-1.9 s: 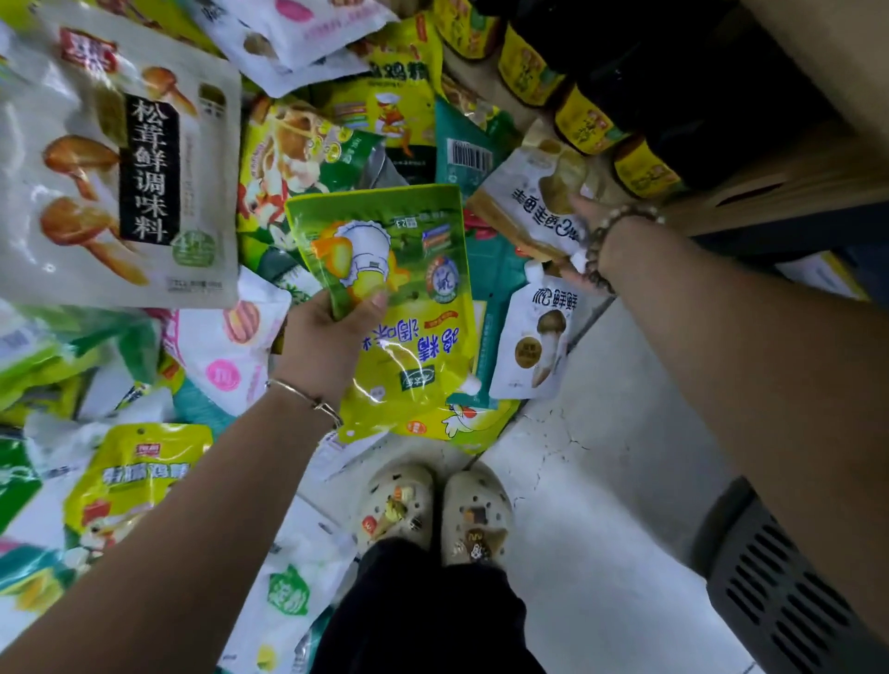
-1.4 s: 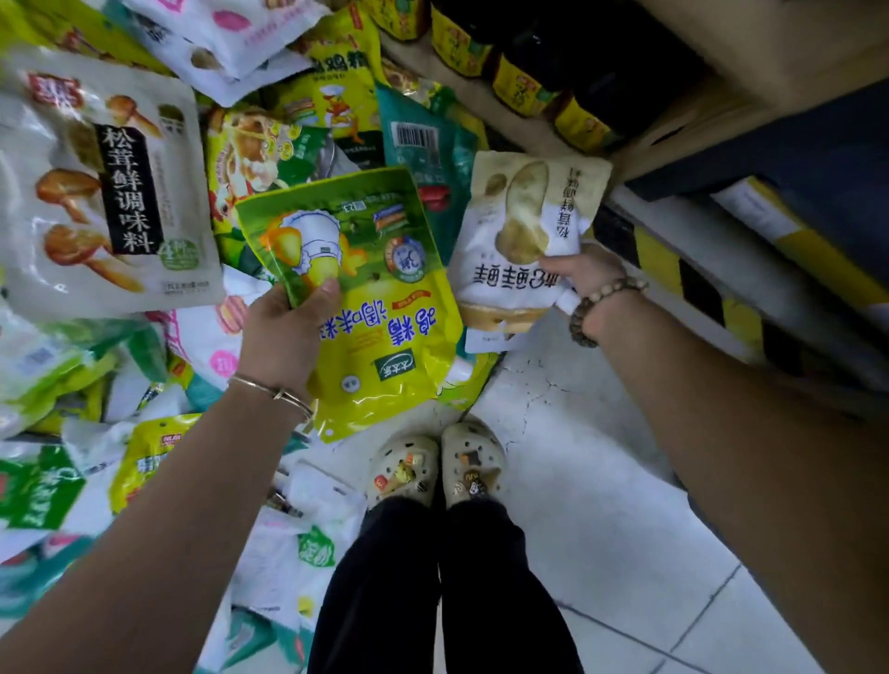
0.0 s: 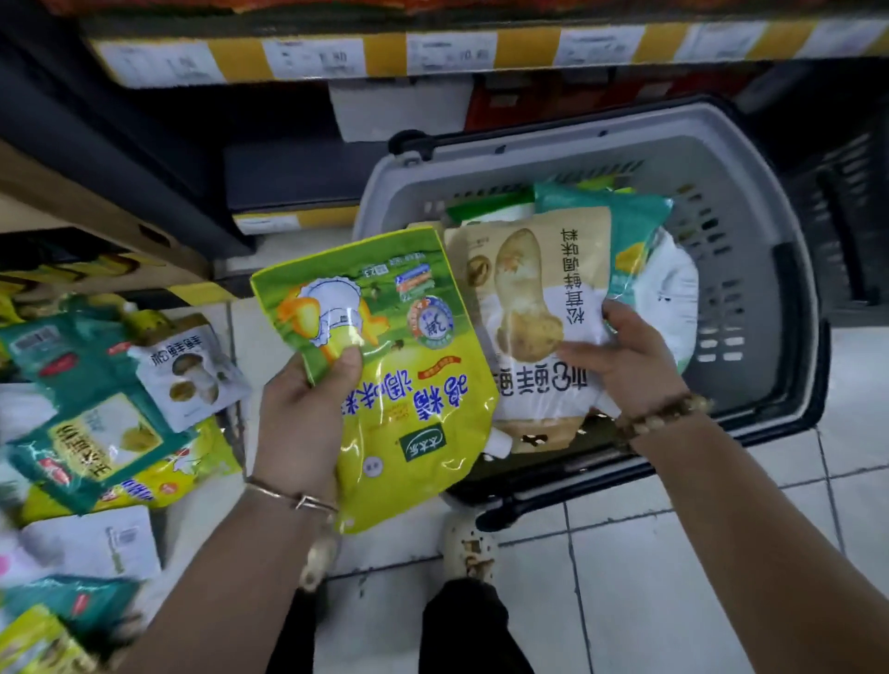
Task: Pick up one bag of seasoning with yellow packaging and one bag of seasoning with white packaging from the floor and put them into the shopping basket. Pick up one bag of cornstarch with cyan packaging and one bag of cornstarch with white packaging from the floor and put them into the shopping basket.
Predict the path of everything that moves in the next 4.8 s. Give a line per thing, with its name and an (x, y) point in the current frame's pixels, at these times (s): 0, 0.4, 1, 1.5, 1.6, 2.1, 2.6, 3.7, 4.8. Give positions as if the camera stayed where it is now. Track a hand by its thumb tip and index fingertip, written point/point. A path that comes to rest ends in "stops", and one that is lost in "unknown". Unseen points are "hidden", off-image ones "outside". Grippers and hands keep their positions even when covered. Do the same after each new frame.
green and yellow chicken seasoning pouch: (389, 368) (454, 293) (453, 283) (457, 275) (456, 275) (448, 273) stops
beige and white matsutake seasoning pouch: (535, 322) (572, 257) (574, 245) (580, 240) (582, 240) (584, 213) stops
teal cornstarch bag: (94, 438) (94, 438) (94, 438) (94, 438) (94, 438) (94, 438) (94, 438) (96, 442) (73, 483)
small white mushroom seasoning pouch with gold top: (187, 372) (187, 372) (187, 372) (187, 372) (187, 372) (187, 372) (187, 372) (164, 393) (141, 417)
left hand: (356, 347)/(361, 344) (456, 263)/(433, 261) (523, 325)/(476, 244) (491, 308)/(465, 244) (448, 309)/(424, 258) (127, 477)/(100, 459) (103, 513)/(108, 525) (111, 445)/(115, 459) (28, 518)/(1, 504)
right hand: (551, 352)/(557, 310) (601, 279)/(617, 255) (532, 276)/(553, 211) (520, 283)/(543, 218) (489, 289)/(509, 224) (205, 412)/(192, 352) (171, 433)/(188, 401) (141, 384)/(190, 377) (169, 396)/(187, 380)

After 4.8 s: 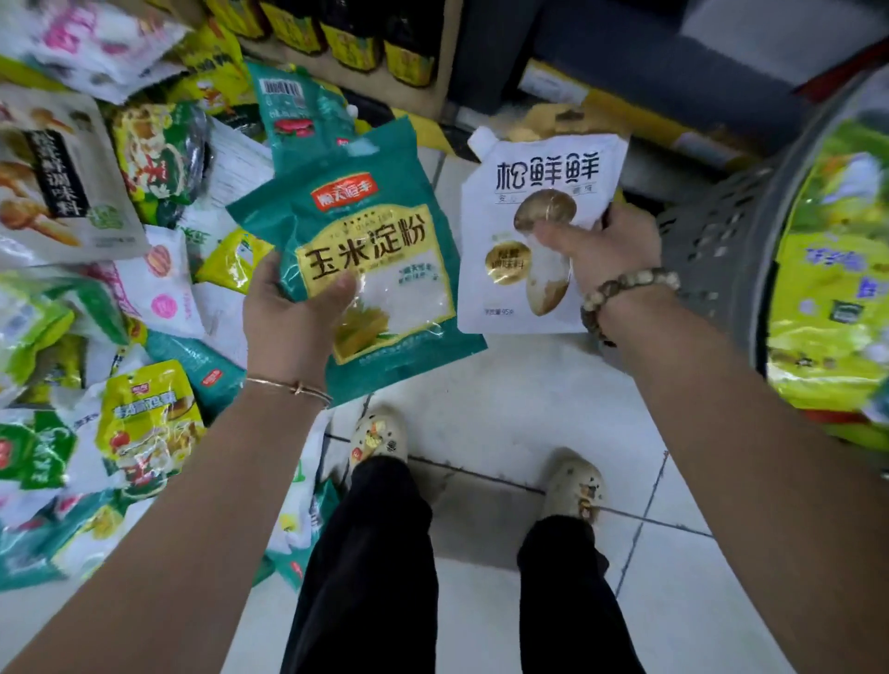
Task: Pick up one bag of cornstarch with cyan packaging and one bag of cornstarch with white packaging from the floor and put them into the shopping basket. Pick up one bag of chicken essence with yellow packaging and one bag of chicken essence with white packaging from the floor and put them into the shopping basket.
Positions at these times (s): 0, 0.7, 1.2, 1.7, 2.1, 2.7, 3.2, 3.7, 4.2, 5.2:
teal cornstarch bag: (364, 264) outside (836, 350) outside outside outside outside stops
small white mushroom seasoning pouch with gold top: (542, 229) outside outside outside outside outside outside hidden hidden hidden
yellow chicken essence pouch with white hen: (239, 260) (239, 260) (239, 260) (239, 260) (239, 260) (239, 260) (239, 260) (239, 260) (351, 257) (400, 289)
left hand: (352, 278)/(328, 250) outside (861, 361)/(856, 308) outside outside outside (638, 311)/(629, 253) (287, 372)/(251, 331) (272, 382)/(245, 367) (274, 336)/(274, 333)
right hand: (534, 221)/(551, 213) outside outside outside outside outside (745, 333)/(768, 250) (387, 326)/(391, 246) (333, 304)/(338, 260) (330, 311)/(319, 297)

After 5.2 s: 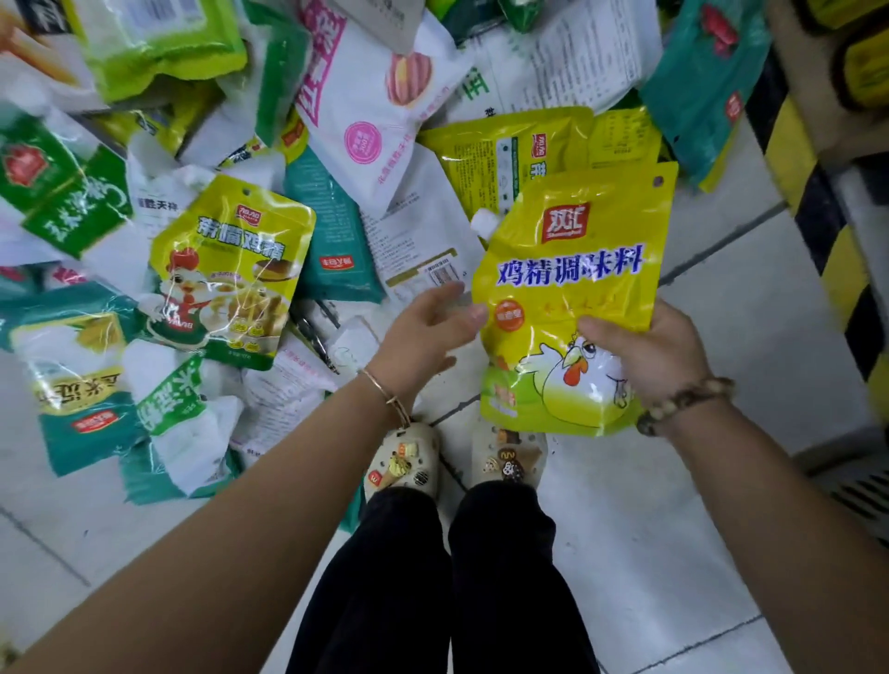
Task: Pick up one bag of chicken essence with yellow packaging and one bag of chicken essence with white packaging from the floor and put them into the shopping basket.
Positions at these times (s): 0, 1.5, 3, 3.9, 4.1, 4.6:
yellow chicken essence pouch with white hen: (572, 299) (315, 333) outside outside outside outside
white spouted pouch with red label: (421, 236) (529, 314) outside outside outside outside
left hand: (496, 311)/(475, 288) (313, 338)/(272, 315) outside outside outside outside
right hand: (574, 323)/(580, 298) (557, 305)/(572, 254) outside outside outside outside

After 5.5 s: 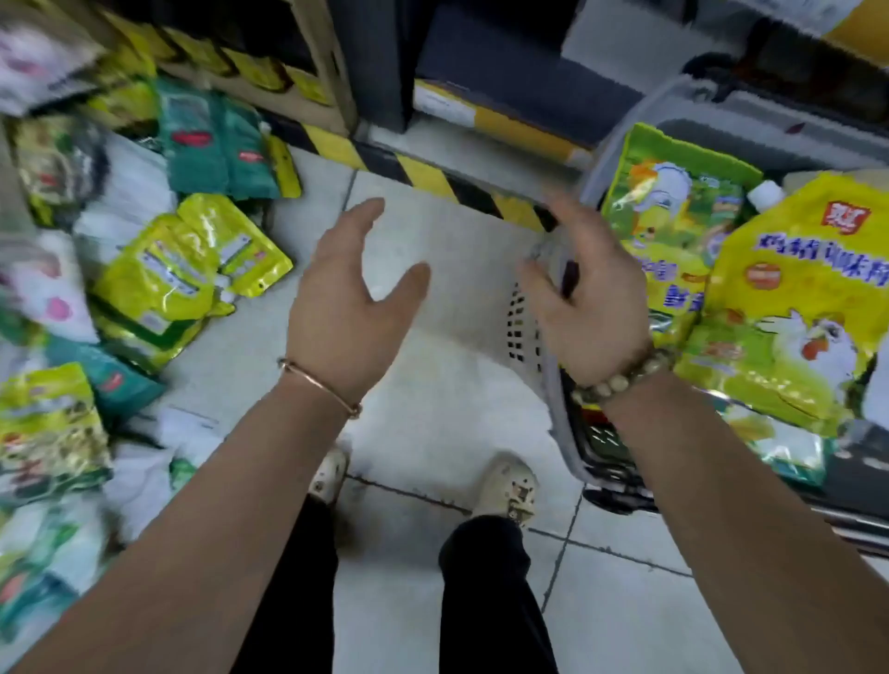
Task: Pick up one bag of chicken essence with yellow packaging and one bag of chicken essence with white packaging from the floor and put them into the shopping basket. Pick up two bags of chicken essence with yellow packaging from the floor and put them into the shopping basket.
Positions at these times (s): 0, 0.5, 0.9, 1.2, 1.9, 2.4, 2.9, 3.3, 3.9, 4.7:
yellow and green spouted chicken essence pouch: (160, 275) (160, 275) (160, 275) (160, 275) (190, 300) (194, 333) (142, 328) (144, 319) (94, 313) (296, 299)
yellow and green spouted chicken essence pouch: (239, 246) (239, 246) (239, 246) (239, 246) (239, 246) (239, 246) (239, 246) (235, 243) (227, 263) (490, 272)
left hand: (425, 260)/(381, 199) (12, 347)/outside (18, 380)/outside (76, 361)/(54, 352) (126, 345)/(121, 333) (133, 361)/(138, 378) (145, 338)/(133, 330) (150, 329)/(138, 321) (103, 326)/(89, 315) (318, 324)/(300, 306)
right hand: (525, 260)/(543, 193) (135, 293)/(126, 239) (103, 310)/(101, 273) (159, 296)/(144, 257) (176, 256)/(179, 247) (209, 311)/(202, 298) (224, 285)/(245, 268) (214, 231)/(264, 214) (225, 245)/(253, 248) (512, 237)/(533, 245)

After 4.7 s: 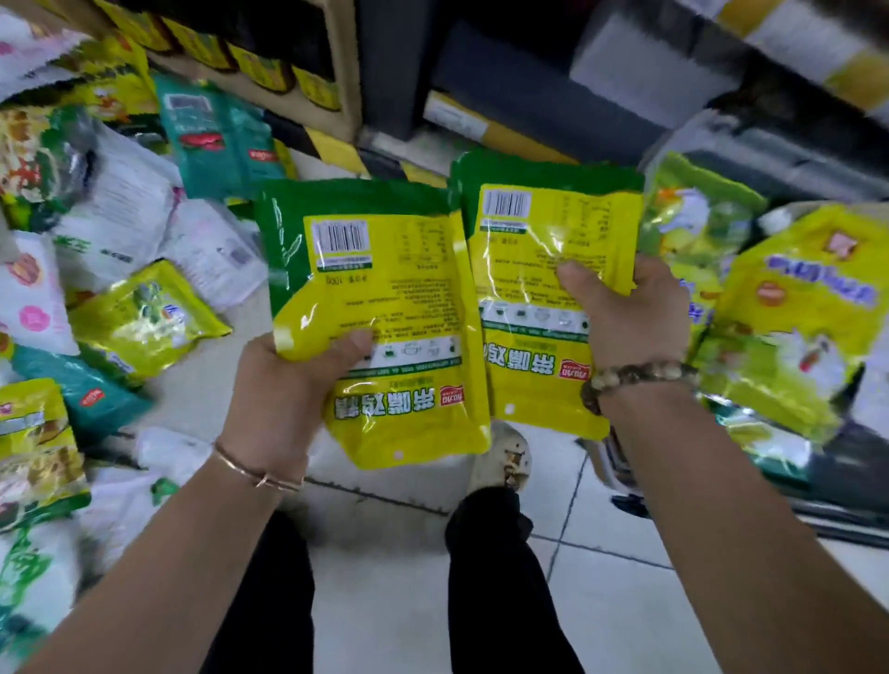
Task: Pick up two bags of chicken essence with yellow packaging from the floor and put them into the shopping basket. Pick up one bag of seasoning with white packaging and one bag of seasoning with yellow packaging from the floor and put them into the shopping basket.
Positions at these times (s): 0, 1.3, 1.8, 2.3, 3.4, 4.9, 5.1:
yellow and green spouted chicken essence pouch: (378, 320) (661, 344) (668, 347) (664, 336) stops
yellow and green spouted chicken essence pouch: (549, 292) (788, 393) (796, 390) (811, 416) stops
left hand: (385, 343)/(375, 326) (732, 407)/(749, 298) (731, 373)/(728, 276) (399, 260)/(355, 207) outside outside outside
right hand: (565, 257)/(580, 265) (738, 377)/(777, 334) (742, 374)/(806, 318) (498, 230)/(509, 128) (63, 199)/(85, 179) outside/(36, 143) (20, 166)/(45, 156)

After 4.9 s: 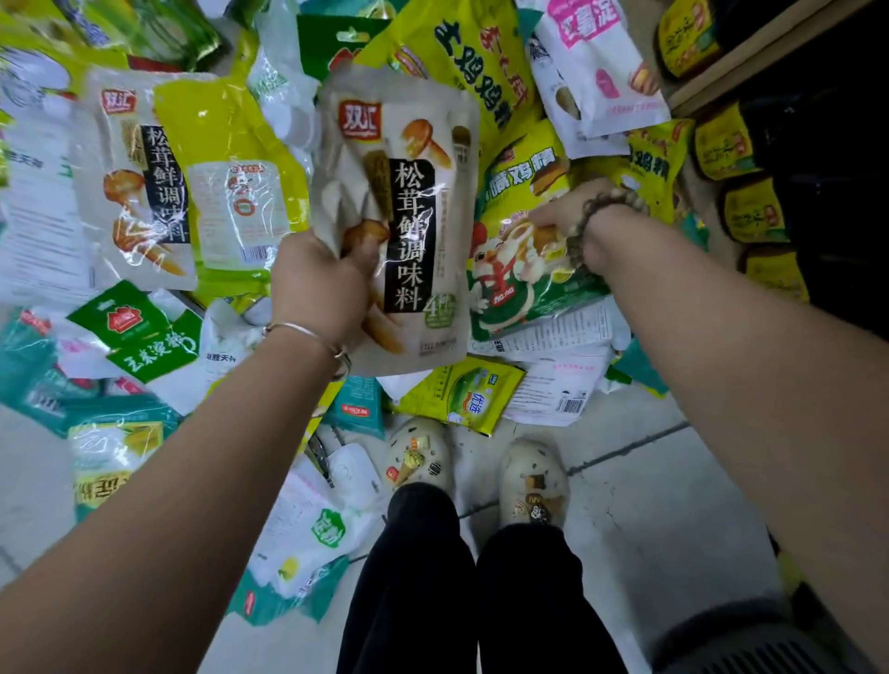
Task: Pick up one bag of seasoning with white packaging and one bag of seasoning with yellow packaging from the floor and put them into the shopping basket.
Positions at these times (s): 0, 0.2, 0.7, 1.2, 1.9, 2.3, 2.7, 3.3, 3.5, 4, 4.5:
cream matsutake seasoning pouch with black label: (396, 222) (402, 235) (488, 257) (865, 587) outside outside outside outside outside outside outside
yellow and green chicken essence pouch with rooster: (535, 236) (555, 278) (842, 364) outside outside outside outside outside outside outside outside
left hand: (384, 226)/(370, 275) (382, 240)/(371, 282) (497, 276)/(517, 293) (873, 628)/outside outside outside outside outside outside outside outside
right hand: (525, 196)/(545, 202) (550, 276)/(568, 269) (850, 401)/outside outside outside outside outside outside outside outside outside

